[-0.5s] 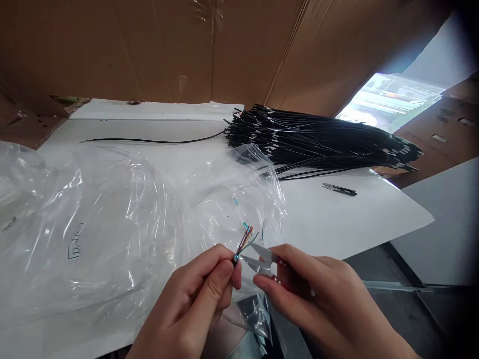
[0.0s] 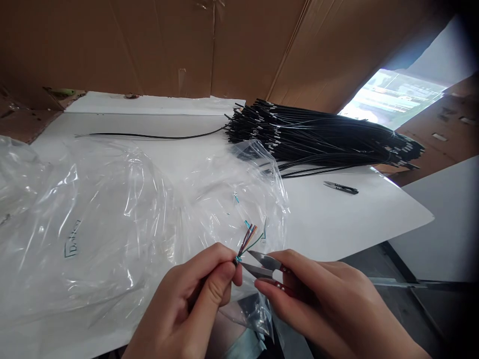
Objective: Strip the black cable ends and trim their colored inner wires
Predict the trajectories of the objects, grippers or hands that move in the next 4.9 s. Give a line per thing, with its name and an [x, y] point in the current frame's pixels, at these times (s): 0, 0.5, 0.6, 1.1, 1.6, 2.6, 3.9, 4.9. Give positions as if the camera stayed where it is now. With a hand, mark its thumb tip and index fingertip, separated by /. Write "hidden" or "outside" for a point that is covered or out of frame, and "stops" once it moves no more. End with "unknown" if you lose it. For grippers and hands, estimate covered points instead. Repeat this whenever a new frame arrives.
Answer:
black cable with exposed colored wires: [237, 257] [234, 258] [233, 257] [235, 259] [235, 253] [242, 244] [228, 250] [230, 254]
thread snips with silver blades: [268, 269] [265, 270] [264, 270] [262, 268] [256, 266] [260, 256] [251, 258] [254, 261]
right hand: [261, 284]/[274, 295] [256, 281]/[253, 290] [254, 279]/[253, 285] [251, 283]/[260, 299] [248, 275]/[256, 293] [246, 262]/[282, 293] [242, 269]/[260, 291] [243, 273]/[276, 302]

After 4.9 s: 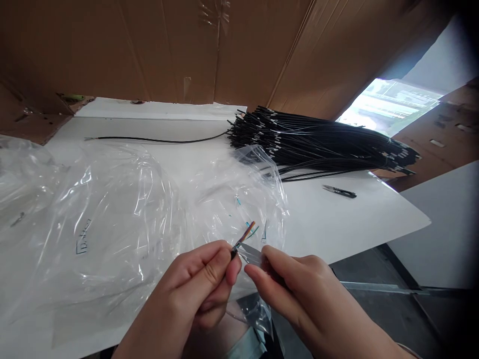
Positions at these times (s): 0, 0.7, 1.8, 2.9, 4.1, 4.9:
black cable with exposed colored wires: [234, 250] [232, 251] [232, 249] [236, 266] [248, 273] hidden
thread snips with silver blades: [256, 258] [255, 260] [268, 260] [275, 275] [288, 294] [377, 334]
left hand: [237, 249]/[227, 285] [236, 245]/[228, 289] [235, 245]/[241, 275] [237, 255]/[229, 277] [246, 275]/[245, 315] unknown
right hand: [246, 268]/[277, 296] [243, 268]/[280, 296] [250, 267]/[289, 289] [264, 278]/[301, 308] [269, 285]/[254, 290] [322, 321]/[286, 325]

